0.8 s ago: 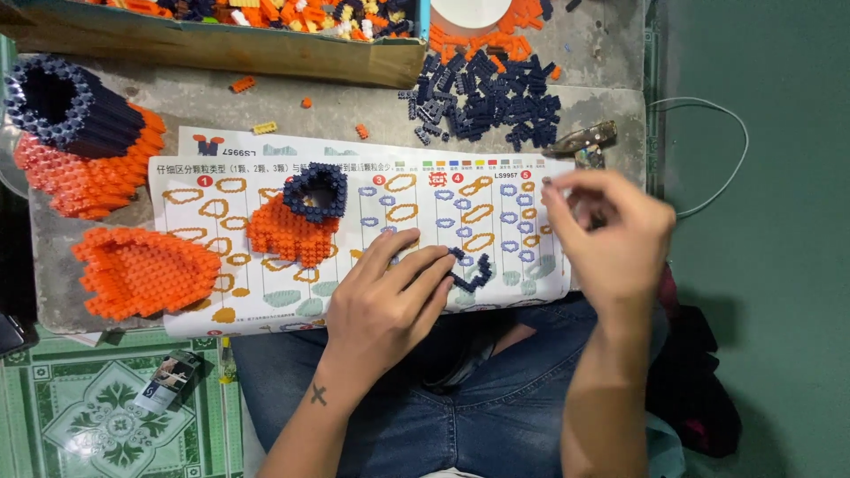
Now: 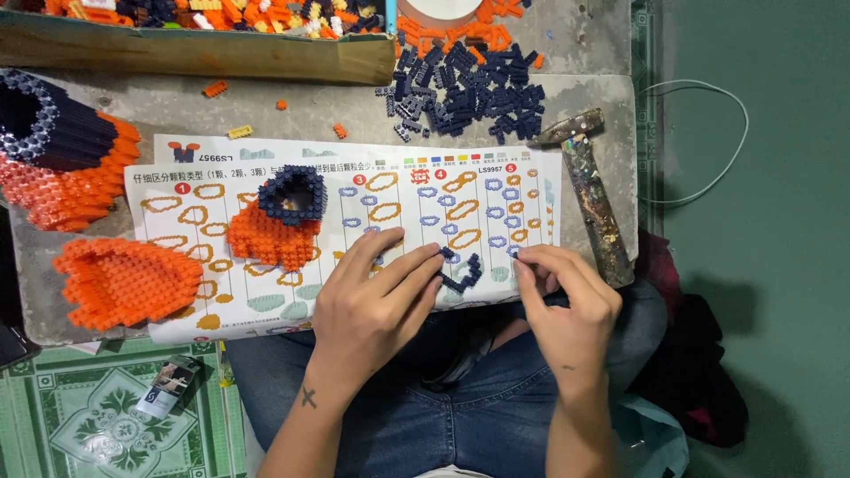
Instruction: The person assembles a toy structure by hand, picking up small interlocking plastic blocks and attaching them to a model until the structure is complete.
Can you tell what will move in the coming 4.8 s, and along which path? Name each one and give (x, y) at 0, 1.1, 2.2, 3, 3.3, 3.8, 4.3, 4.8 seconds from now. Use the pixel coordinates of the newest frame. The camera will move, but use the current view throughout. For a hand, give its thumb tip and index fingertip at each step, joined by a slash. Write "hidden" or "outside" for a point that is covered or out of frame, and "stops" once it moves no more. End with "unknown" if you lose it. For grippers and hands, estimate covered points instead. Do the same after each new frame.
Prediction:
small navy block: (514, 255) (449, 252) stops
right hand: (524, 258)/(518, 258) (463, 251)/(455, 249) (460, 250)/(453, 253) (460, 251)/(449, 257) (506, 253)/(493, 243) (475, 287)/(479, 265) (474, 282)/(473, 265) (521, 248)/(509, 244)

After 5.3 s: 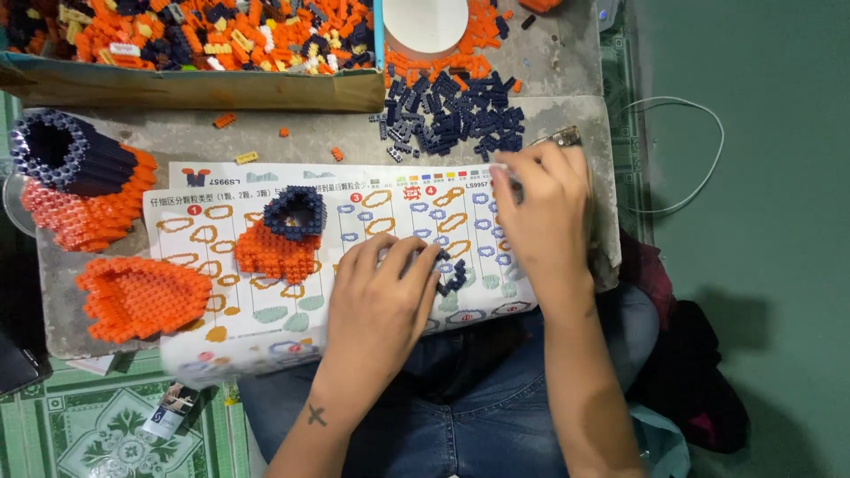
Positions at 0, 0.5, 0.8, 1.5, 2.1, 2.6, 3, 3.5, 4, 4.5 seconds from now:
small navy block: hidden (490, 185) (483, 239) (477, 250) (496, 265) stops
left hand: (437, 271)/(437, 246) (437, 269)/(439, 254) (441, 296)/(444, 267) (470, 253)/(476, 246) (487, 266)/(503, 253) (486, 268)/(501, 260) (485, 265)/(498, 260) (495, 278)/(509, 262) (485, 273)/(505, 261) (472, 234)/(475, 222)
right hand: (496, 169)/(497, 162) (491, 193)/(495, 190) (492, 257)/(495, 237) (484, 248)/(478, 243) (489, 264)/(494, 257) (494, 262)/(489, 258) (488, 261)/(484, 258) (489, 262)/(487, 259) (481, 259)/(483, 249) (502, 255)/(506, 251)

